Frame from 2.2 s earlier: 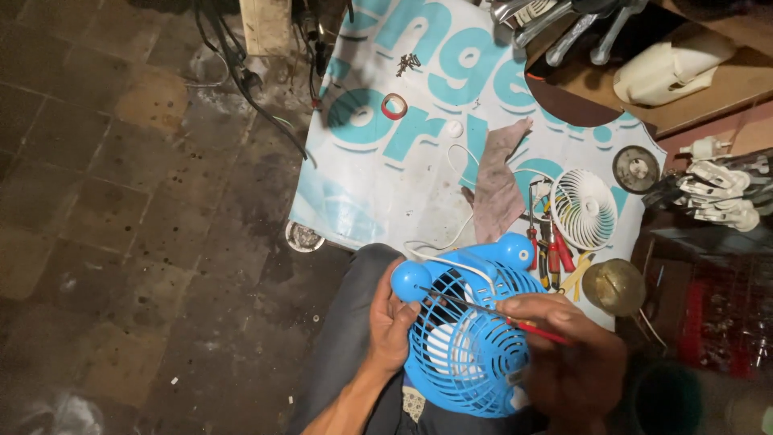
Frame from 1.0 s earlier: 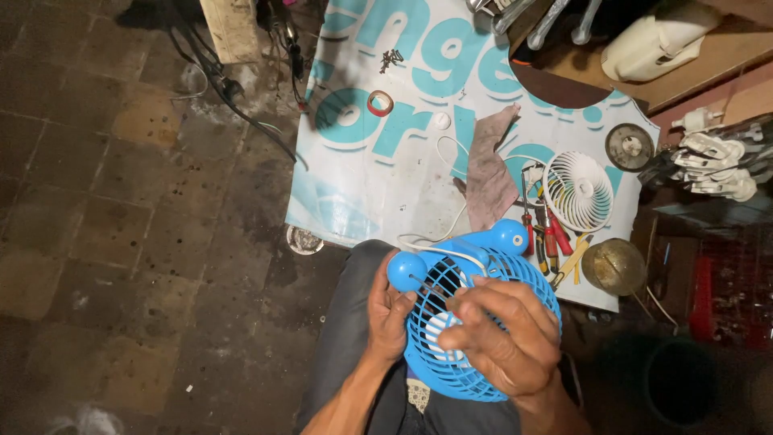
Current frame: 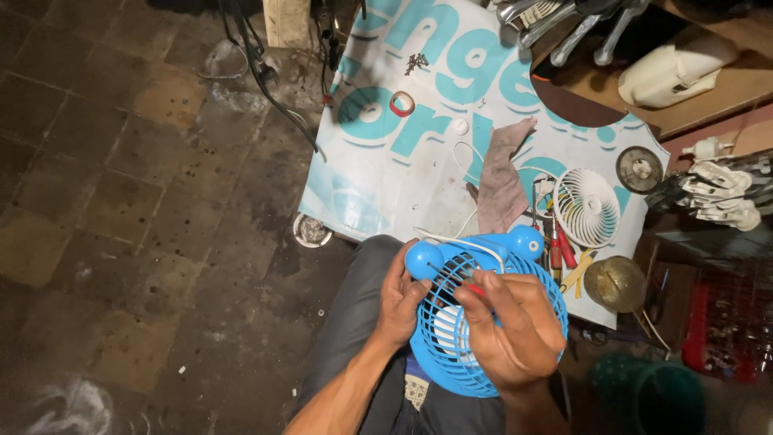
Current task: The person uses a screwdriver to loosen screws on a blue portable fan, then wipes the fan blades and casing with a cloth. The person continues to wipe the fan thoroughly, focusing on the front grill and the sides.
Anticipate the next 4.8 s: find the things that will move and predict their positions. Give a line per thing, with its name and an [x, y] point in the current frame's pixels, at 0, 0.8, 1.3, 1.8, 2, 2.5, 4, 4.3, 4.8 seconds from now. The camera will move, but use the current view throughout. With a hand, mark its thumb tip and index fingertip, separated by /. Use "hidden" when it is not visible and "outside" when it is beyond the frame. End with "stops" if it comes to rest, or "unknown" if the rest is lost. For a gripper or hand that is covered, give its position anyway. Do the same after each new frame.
thin red-handled screwdriver: [466, 284] [513, 304] [507, 292] [462, 280] [459, 286] [466, 262] [496, 244] stops
left hand: [425, 281]/[415, 243] [425, 278]/[415, 241] [429, 280]/[420, 241] [429, 279]/[420, 240] [428, 277]/[419, 239] [437, 268]/[429, 232] [452, 247]/[451, 217] stops
right hand: [461, 293]/[486, 279] [552, 332]/[544, 306] [534, 313]/[518, 290] [464, 303]/[476, 286] [452, 302]/[470, 293] [482, 271]/[501, 254] [494, 250]/[527, 245] [490, 248]/[534, 245] [490, 242]/[530, 242]

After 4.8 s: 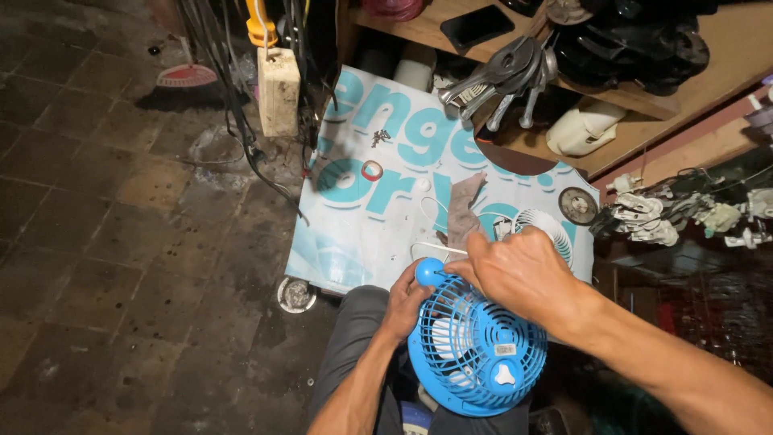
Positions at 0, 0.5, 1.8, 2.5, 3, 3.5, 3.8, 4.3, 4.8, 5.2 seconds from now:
blue portable fan: [476, 341] [477, 341] [475, 341] [474, 340] [477, 334] [470, 337] [475, 343] [477, 309] [461, 322] [356, 277]
left hand: [429, 286]/[424, 258] [430, 285]/[426, 260] [429, 285]/[426, 258] [428, 286]/[423, 261] [431, 285]/[423, 259] [419, 281]/[415, 262] [417, 275]/[413, 266] [392, 292]/[426, 288] [413, 326]/[414, 298] [308, 308]/[334, 275]
right hand: [455, 267]/[487, 263] [458, 269]/[480, 259] [462, 266]/[470, 262] [462, 265]/[472, 275] [557, 232]/[557, 230] [512, 279]/[513, 270] [578, 313]/[534, 286] [581, 275]/[539, 272] [556, 274]/[533, 281] [525, 296]/[511, 296]

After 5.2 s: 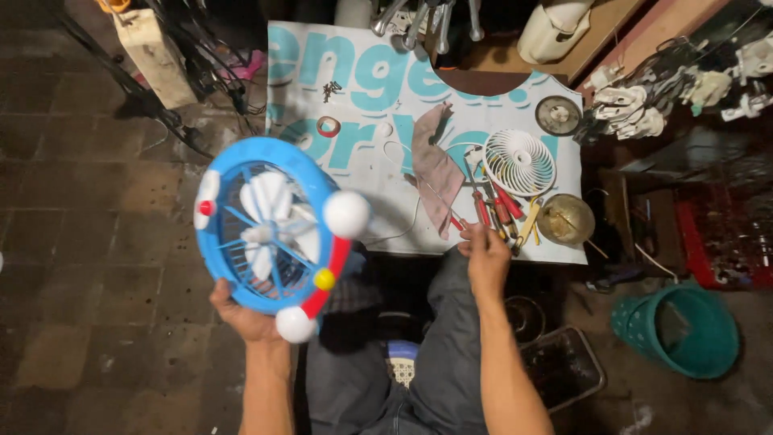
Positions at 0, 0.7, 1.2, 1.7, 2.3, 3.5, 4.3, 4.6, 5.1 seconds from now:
blue portable fan: [273, 232] [278, 219] [303, 221] [327, 222] [355, 199] [317, 196] [370, 261] [406, 279] [404, 278]
pink cloth: [435, 167] [435, 167] [436, 150] [429, 153] [465, 180] [404, 235] [466, 222] [477, 199] [458, 224]
left hand: [221, 269]/[252, 234] [239, 267]/[257, 226] [261, 269]/[266, 229] [285, 269]/[291, 232] [317, 246]/[326, 219] [321, 241]/[304, 222] [250, 288]/[274, 243] [375, 237]/[357, 250] [377, 226]/[354, 212]
right hand: [482, 221]/[471, 224] [448, 218]/[446, 218] [469, 182]/[463, 195] [439, 190]/[461, 159] [481, 179]/[487, 174] [398, 223]/[391, 224] [471, 224]/[466, 211] [484, 203]/[475, 197] [455, 247]/[459, 214]

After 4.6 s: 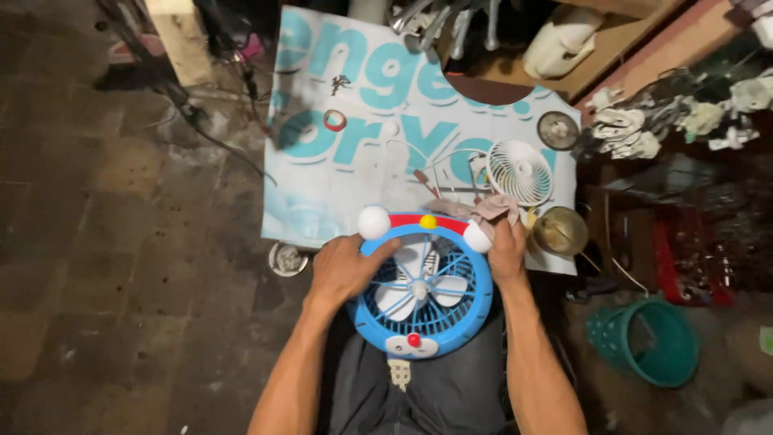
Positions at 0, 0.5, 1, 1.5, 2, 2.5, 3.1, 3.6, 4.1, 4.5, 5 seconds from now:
blue portable fan: [420, 285] [420, 284] [417, 292] [420, 297] [423, 300] [417, 300] [417, 293] [413, 300] [413, 297] [419, 300] [419, 304]
pink cloth: [493, 210] [479, 234] [464, 225] [469, 232] [471, 224] [468, 237] [493, 202] [425, 245] [454, 220] [439, 203] [422, 239]
left hand: [397, 242]/[372, 254] [398, 231]/[369, 214] [400, 254]/[366, 221] [404, 254]/[369, 221] [404, 256]/[370, 224] [400, 261]/[365, 227] [392, 272]/[369, 224] [392, 275]/[370, 224] [391, 274]/[370, 224] [391, 277]/[379, 223] [394, 282]/[381, 223]
right hand: [499, 214]/[490, 207] [476, 256]/[480, 224] [478, 217]/[478, 216] [470, 233]/[478, 221] [464, 227]/[472, 222] [467, 238]/[476, 231] [495, 209]/[515, 196] [426, 237]/[427, 223] [447, 251]/[441, 236] [430, 232]/[410, 242] [419, 240]/[416, 236]

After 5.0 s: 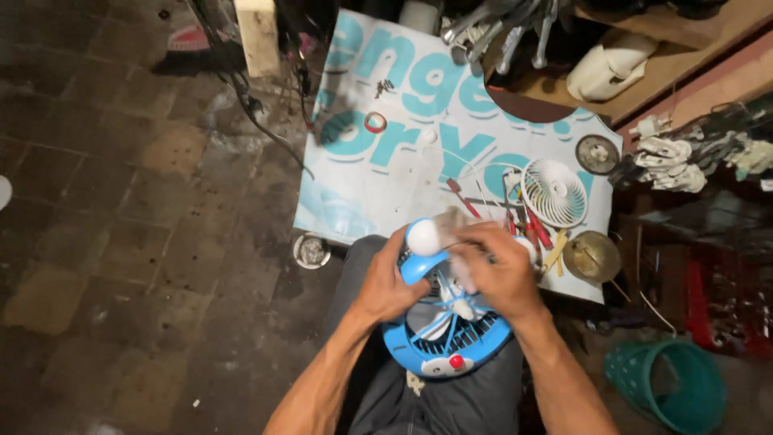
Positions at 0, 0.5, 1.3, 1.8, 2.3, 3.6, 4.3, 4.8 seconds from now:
blue portable fan: [449, 304] [473, 315] [480, 316] [477, 311] [476, 307] [487, 314] [479, 304] [478, 308]
pink cloth: [459, 242] [464, 231] [458, 220] [470, 241] [499, 207] [469, 233] [440, 301] [457, 289]
left hand: [428, 280]/[421, 222] [467, 295]/[459, 238] [470, 297]/[463, 252] [464, 299]/[455, 238] [446, 293]/[439, 232] [478, 288]/[460, 241] [483, 215]/[483, 212] [484, 211]/[471, 212]
right hand: [458, 242]/[457, 238] [445, 229]/[458, 218] [440, 217]/[463, 221] [461, 246]/[449, 219] [476, 209]/[490, 200] [467, 226]/[475, 231] [433, 280]/[438, 279] [442, 280]/[446, 275]

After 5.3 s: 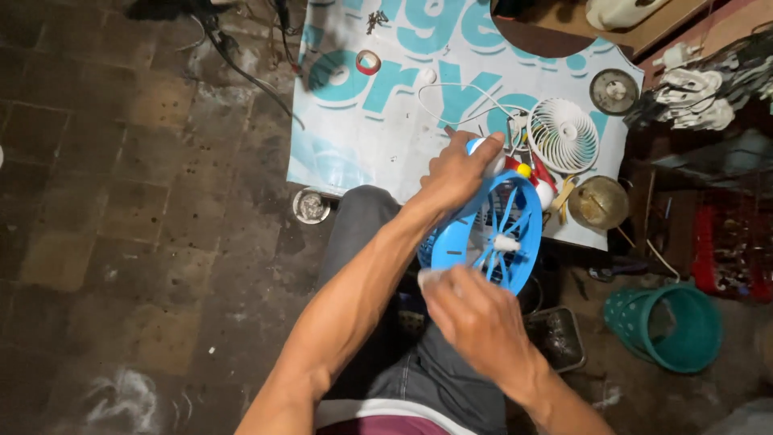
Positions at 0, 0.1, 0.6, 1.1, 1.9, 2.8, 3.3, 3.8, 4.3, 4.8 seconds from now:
blue portable fan: [486, 236] [482, 232] [483, 229] [457, 229] [455, 230] [451, 232] [441, 244] [441, 252] [442, 258] [441, 261]
pink cloth: [430, 279] [437, 299] [463, 311] [485, 314] [442, 299] [519, 270] [512, 254] [460, 206] [500, 217] [499, 174]
left hand: [497, 131]/[476, 136] [489, 127]/[464, 131] [470, 129]/[457, 135] [423, 147]/[427, 179] [414, 161]/[415, 176] [427, 177]/[410, 182] [426, 191]/[408, 188] [420, 204]/[406, 196] [416, 212]/[405, 197] [413, 222]/[402, 201]
right hand: [432, 287]/[431, 281] [437, 309]/[437, 305] [460, 317]/[457, 310] [488, 310]/[500, 297] [452, 288]/[454, 293] [534, 249]/[531, 247] [520, 230]/[517, 225] [469, 190]/[470, 189] [503, 213]/[522, 175] [485, 156]/[480, 168]

